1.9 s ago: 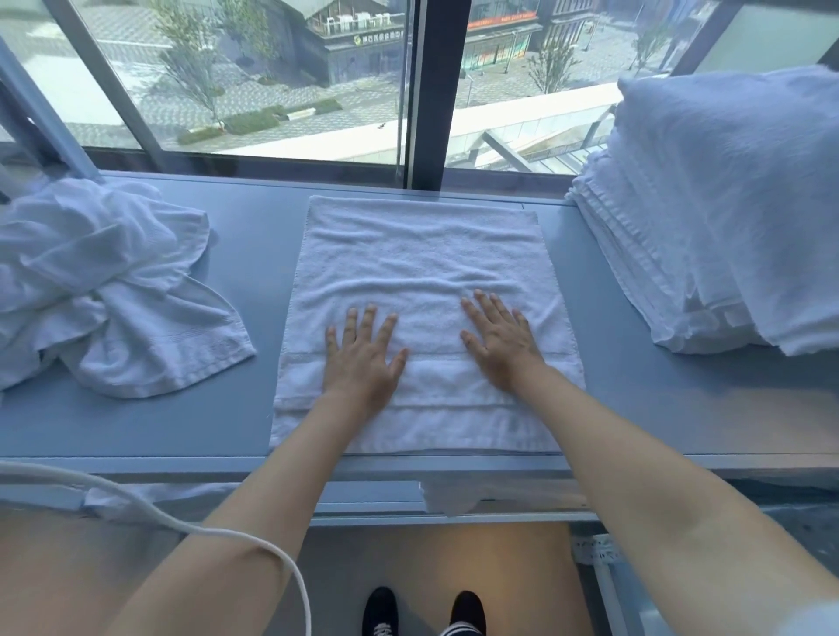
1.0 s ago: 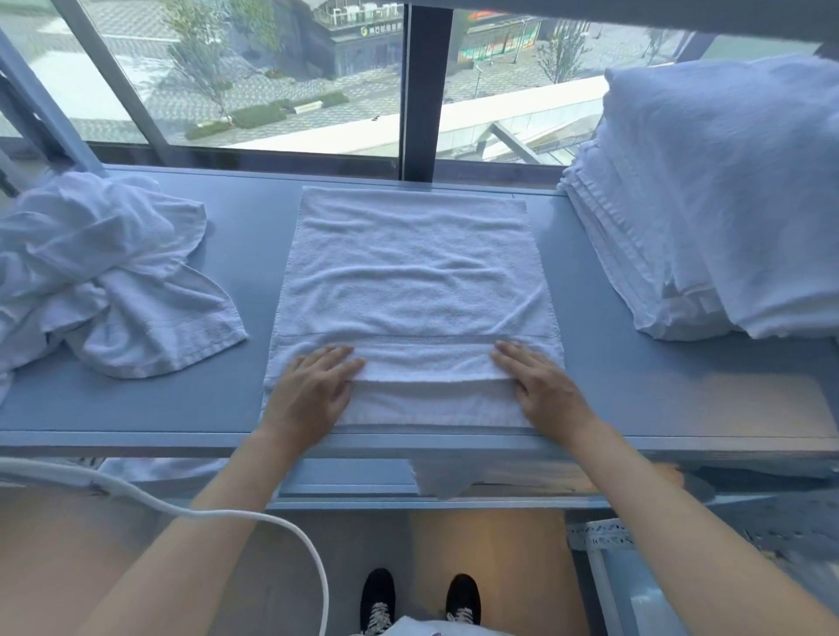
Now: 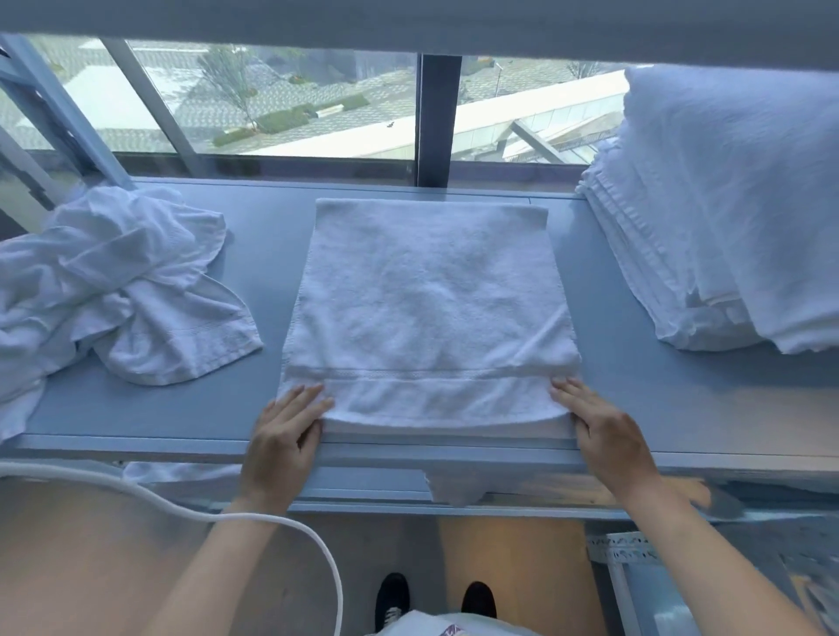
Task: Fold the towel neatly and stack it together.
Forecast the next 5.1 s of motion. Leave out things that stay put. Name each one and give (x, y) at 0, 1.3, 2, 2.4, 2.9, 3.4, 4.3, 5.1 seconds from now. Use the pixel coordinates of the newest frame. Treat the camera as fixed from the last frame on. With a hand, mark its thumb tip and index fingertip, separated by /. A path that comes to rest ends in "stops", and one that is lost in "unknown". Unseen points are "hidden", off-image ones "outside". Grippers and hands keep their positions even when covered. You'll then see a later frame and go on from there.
white hand towel: (430, 315) (425, 337) (423, 346) (435, 363) (443, 362) (438, 380) (432, 403) (425, 418)
left hand: (316, 422)/(330, 403) (365, 390)/(353, 354) (425, 381)/(412, 341) (439, 401)/(419, 359) (399, 325)/(387, 295) (367, 354)/(359, 318) (375, 406)/(370, 361) (359, 466)/(356, 414)
right hand: (584, 417)/(553, 392) (534, 381)/(540, 345) (500, 276)/(501, 250) (495, 271)/(499, 247) (500, 352)/(497, 316) (521, 378)/(520, 339) (521, 405)/(525, 365) (467, 468)/(471, 408)

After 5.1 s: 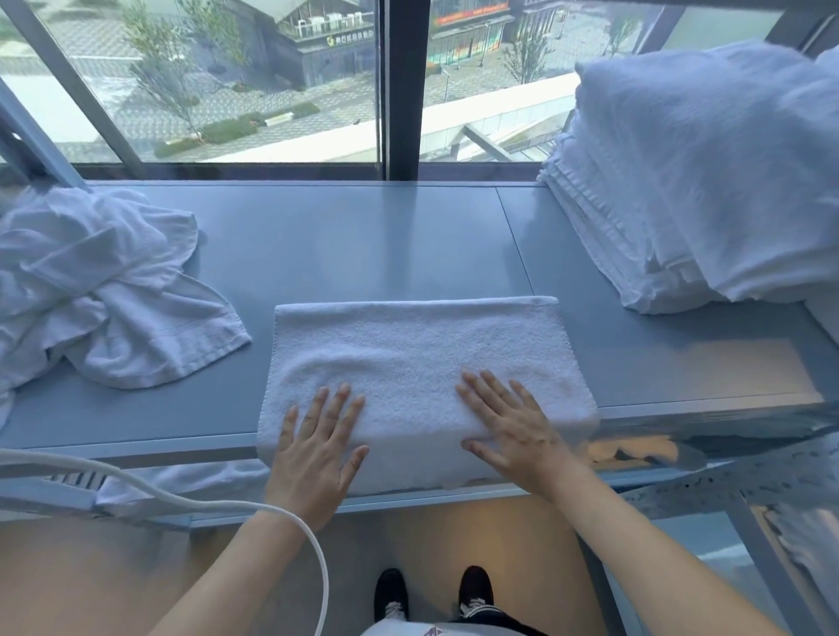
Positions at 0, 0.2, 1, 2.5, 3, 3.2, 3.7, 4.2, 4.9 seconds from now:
white hand towel: (422, 393) (419, 394) (462, 447) (461, 488) (470, 392) (458, 358) (449, 354) (447, 363) (448, 309)
left hand: (362, 444)/(354, 397) (349, 444)/(333, 394) (366, 496)/(337, 491) (294, 507)/(299, 493) (308, 346)/(322, 337) (294, 304)/(311, 285) (449, 436)/(441, 381) (376, 431)/(382, 394) (331, 209)/(333, 211)
right hand: (465, 437)/(464, 381) (518, 431)/(524, 376) (634, 468)/(595, 443) (612, 428)/(597, 417) (610, 316)/(606, 319) (602, 296)/(584, 282) (481, 424)/(480, 366) (559, 413)/(533, 383) (573, 208)/(569, 214)

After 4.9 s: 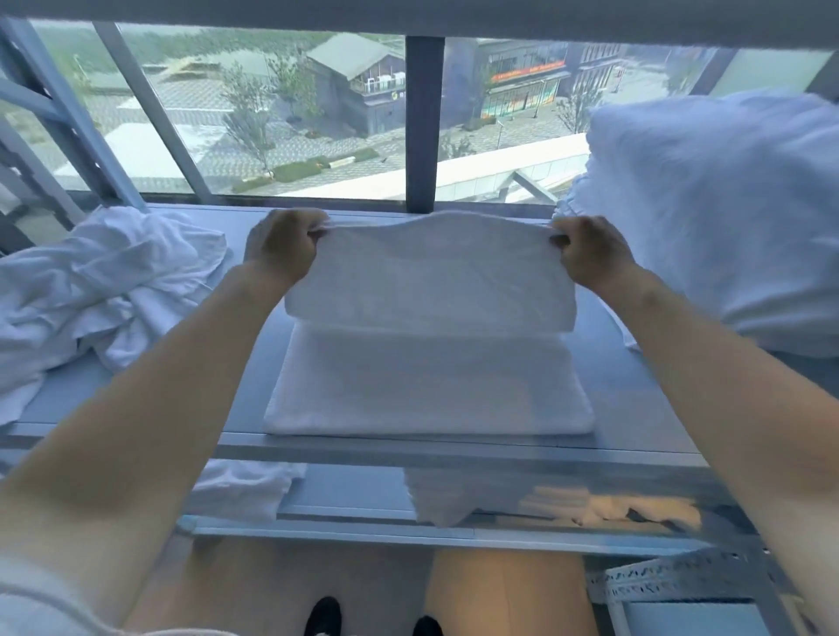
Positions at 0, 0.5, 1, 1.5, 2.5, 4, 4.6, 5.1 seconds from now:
white hand towel: (430, 330) (433, 366) (430, 366) (428, 369) (417, 372) (420, 370) (415, 365) (418, 395)
left hand: (323, 229)/(327, 231) (295, 367)/(325, 349) (251, 393)/(301, 355) (257, 414)/(297, 400) (345, 358)/(342, 324) (404, 377)/(403, 341) (366, 359)/(347, 326) (371, 389)/(358, 375)
right hand: (561, 240)/(558, 246) (588, 379)/(559, 361) (596, 442)/(554, 406) (589, 447)/(554, 408) (490, 380)/(492, 345) (453, 380)/(454, 340) (480, 350)/(496, 320) (409, 370)/(412, 331)

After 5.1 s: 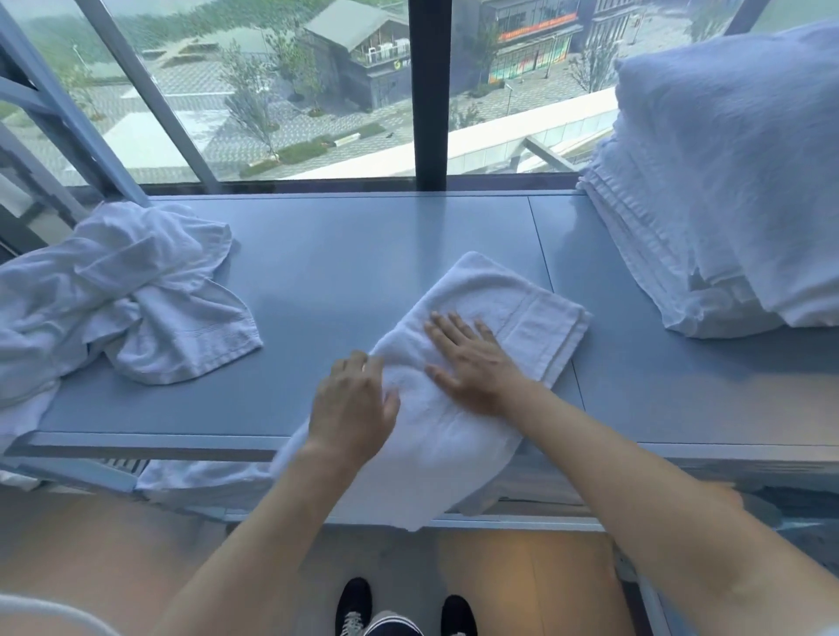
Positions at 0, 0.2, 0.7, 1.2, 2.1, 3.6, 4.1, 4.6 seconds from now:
white hand towel: (439, 391) (455, 388) (459, 406) (456, 408) (398, 456) (427, 383) (451, 369) (454, 363)
left hand: (390, 387)/(375, 372) (415, 384)/(414, 343) (433, 424)/(416, 389) (445, 471)/(438, 391) (311, 578)/(326, 549) (343, 361)/(335, 346) (381, 414)/(392, 375) (356, 418)/(388, 383)
right hand: (428, 365)/(430, 321) (431, 377)/(430, 328) (481, 394)/(471, 358) (474, 440)/(472, 379) (451, 555)/(418, 522) (453, 318)/(441, 295) (459, 362)/(453, 346) (485, 438)/(468, 393)

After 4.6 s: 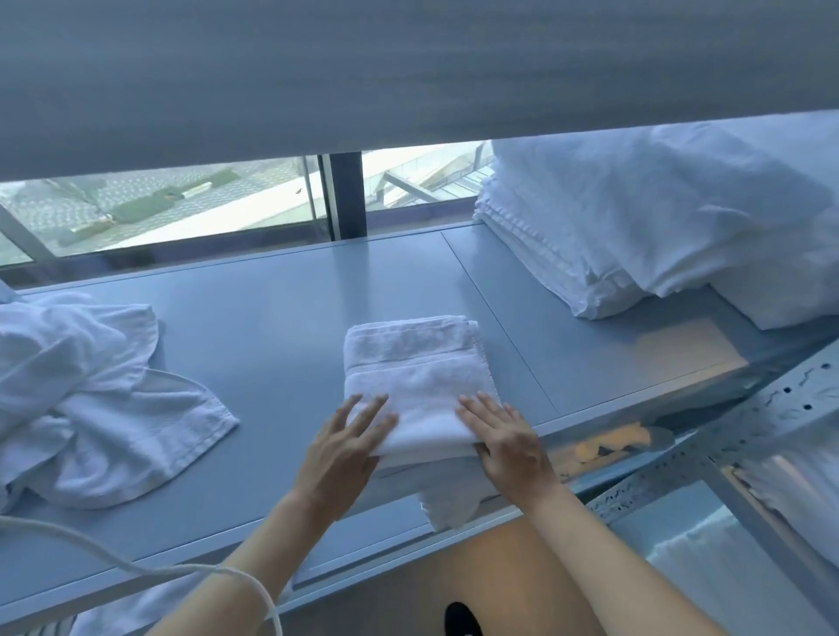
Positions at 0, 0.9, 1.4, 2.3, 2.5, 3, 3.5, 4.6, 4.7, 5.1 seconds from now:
white hand towel: (419, 388) (408, 399) (460, 374) (531, 335) (542, 326) stops
white terry towel: (46, 367) (46, 367) (46, 367) (46, 367) (46, 367) (46, 367) outside (47, 316) (107, 304) (311, 320)
left hand: (367, 462)/(390, 419) (390, 408)/(382, 369) (448, 385)/(435, 347) (499, 336)/(480, 306) (422, 343)/(402, 314) (139, 420)/(104, 389) outside outside (28, 314)/(26, 312) (276, 298)/(274, 298)
right hand: (484, 441)/(460, 407) (424, 378)/(430, 342) (474, 381)/(469, 346) (525, 335)/(519, 306) (453, 329)/(445, 299) (210, 390)/(201, 351) outside (81, 290)/(85, 272) (140, 273)/(142, 257) (358, 269)/(357, 247)

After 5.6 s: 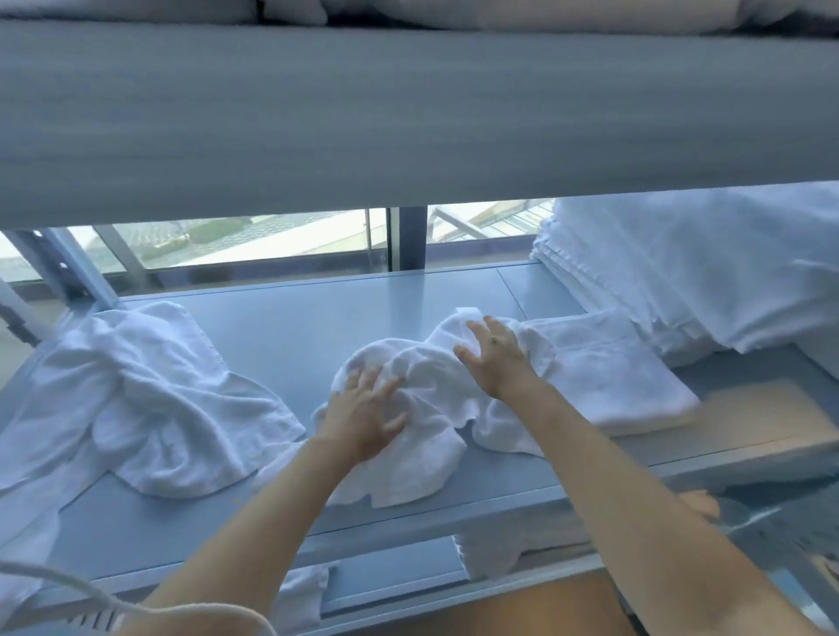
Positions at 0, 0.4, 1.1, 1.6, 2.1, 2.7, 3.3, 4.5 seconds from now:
white terry towel: (419, 407) (399, 443) (398, 450) (410, 448) (417, 478) (424, 477) (413, 481) (343, 484)
left hand: (405, 415)/(401, 374) (405, 450)/(384, 411) (344, 381)/(343, 375) (376, 455)/(346, 434) (372, 434)/(346, 405) (361, 407)/(388, 376) (381, 453)/(358, 420) (267, 432)/(249, 405)
right hand: (457, 347)/(468, 323) (436, 421)/(434, 376) (487, 425)/(482, 389) (415, 399)/(430, 368) (420, 434)/(409, 391) (460, 417)/(448, 389) (469, 437)/(458, 395) (384, 400)/(387, 367)

